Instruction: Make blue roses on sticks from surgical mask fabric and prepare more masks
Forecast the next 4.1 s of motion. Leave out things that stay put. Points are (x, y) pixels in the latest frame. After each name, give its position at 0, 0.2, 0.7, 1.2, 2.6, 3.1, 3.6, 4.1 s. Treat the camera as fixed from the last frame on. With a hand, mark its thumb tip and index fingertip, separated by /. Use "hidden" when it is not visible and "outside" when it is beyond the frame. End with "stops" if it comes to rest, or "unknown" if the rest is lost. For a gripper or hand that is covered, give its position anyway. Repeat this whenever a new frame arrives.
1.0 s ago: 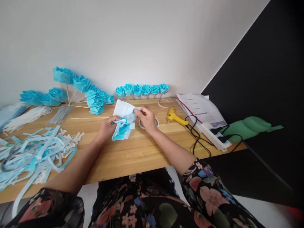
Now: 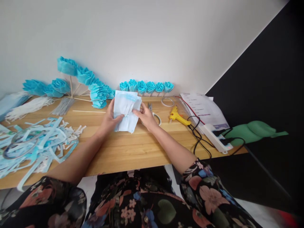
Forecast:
stack of light blue mask fabric: (127, 111) (128, 112) (119, 114) (120, 114) (126, 112) (124, 112) (122, 110) (125, 115)
right hand: (132, 111)/(134, 101) (134, 109)/(134, 112) (125, 124)/(125, 109) (129, 116)/(125, 113) (129, 114)/(129, 115) (130, 113)/(129, 115) (133, 111)/(131, 106) (131, 113)/(132, 115)

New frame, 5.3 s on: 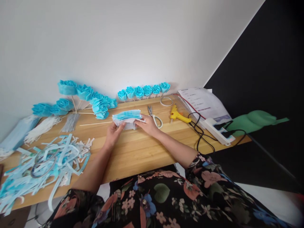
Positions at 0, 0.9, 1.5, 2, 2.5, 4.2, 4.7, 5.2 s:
stack of light blue mask fabric: (127, 119) (126, 118) (129, 116) (132, 115) (134, 111) (126, 138) stops
left hand: (125, 123)/(125, 121) (123, 120)/(123, 122) (121, 122)/(124, 129) (128, 122)/(126, 122) (118, 119)/(120, 117) unknown
right hand: (133, 121)/(131, 120) (132, 121)/(131, 118) (135, 118)/(136, 121) (137, 115)/(135, 115) (138, 114)/(136, 116) (129, 135)/(137, 135) stops

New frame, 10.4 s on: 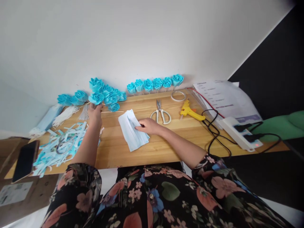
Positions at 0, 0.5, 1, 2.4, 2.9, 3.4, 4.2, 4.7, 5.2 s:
blue fabric rose on a stick: (96, 98) (97, 97) (101, 98) (92, 86) (75, 79) (85, 78) (85, 80) (92, 79) hidden
left hand: (103, 105)/(100, 103) (96, 104)/(90, 100) (102, 102)/(96, 97) (93, 93)/(92, 91) (80, 89)/(82, 88) (86, 88)/(88, 89) (92, 97)/(92, 95) (97, 95)/(97, 94) unknown

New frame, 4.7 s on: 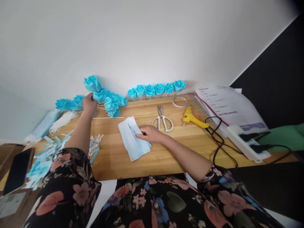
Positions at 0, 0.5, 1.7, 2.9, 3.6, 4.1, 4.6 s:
stack of light blue mask fabric: (134, 138) (134, 138) (134, 138) (147, 148) stops
blue fabric rose on a stick: (92, 84) hidden (77, 74) (63, 107) (56, 115) (58, 116) (60, 115)
blue fabric rose on a stick: (100, 95) hidden (98, 86) hidden outside (1, 117) (13, 118)
blue fabric rose on a stick: (110, 96) (110, 96) (110, 96) (110, 96) (104, 100) (105, 92) (112, 92)
right hand: (136, 136)/(144, 137) (136, 136)/(144, 136) (136, 135)/(144, 137) (151, 143)/(149, 129) (107, 95)/(105, 96) (102, 85)/(105, 87) (110, 83)/(112, 86)

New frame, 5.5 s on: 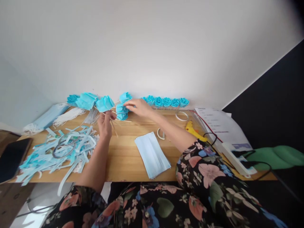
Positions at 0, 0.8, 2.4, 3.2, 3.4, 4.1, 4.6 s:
blue fabric rose on a stick: (87, 101) (110, 79) (102, 81) (93, 81) (112, 94) (119, 102) (118, 109)
blue fabric rose on a stick: (105, 104) (113, 90) (116, 99) (117, 95) (117, 94) (117, 92) (121, 93)
left hand: (109, 110)/(112, 114) (105, 94)/(107, 97) (109, 99)/(110, 103) (102, 100)/(104, 96) (110, 106)/(111, 109) (113, 108)/(113, 108) (112, 111)/(113, 110)
right hand: (127, 106)/(122, 107) (147, 135)/(143, 135) (144, 128)/(139, 128) (119, 94)/(118, 94) (120, 92)/(117, 93) (119, 87)/(117, 88) (142, 97)/(138, 95)

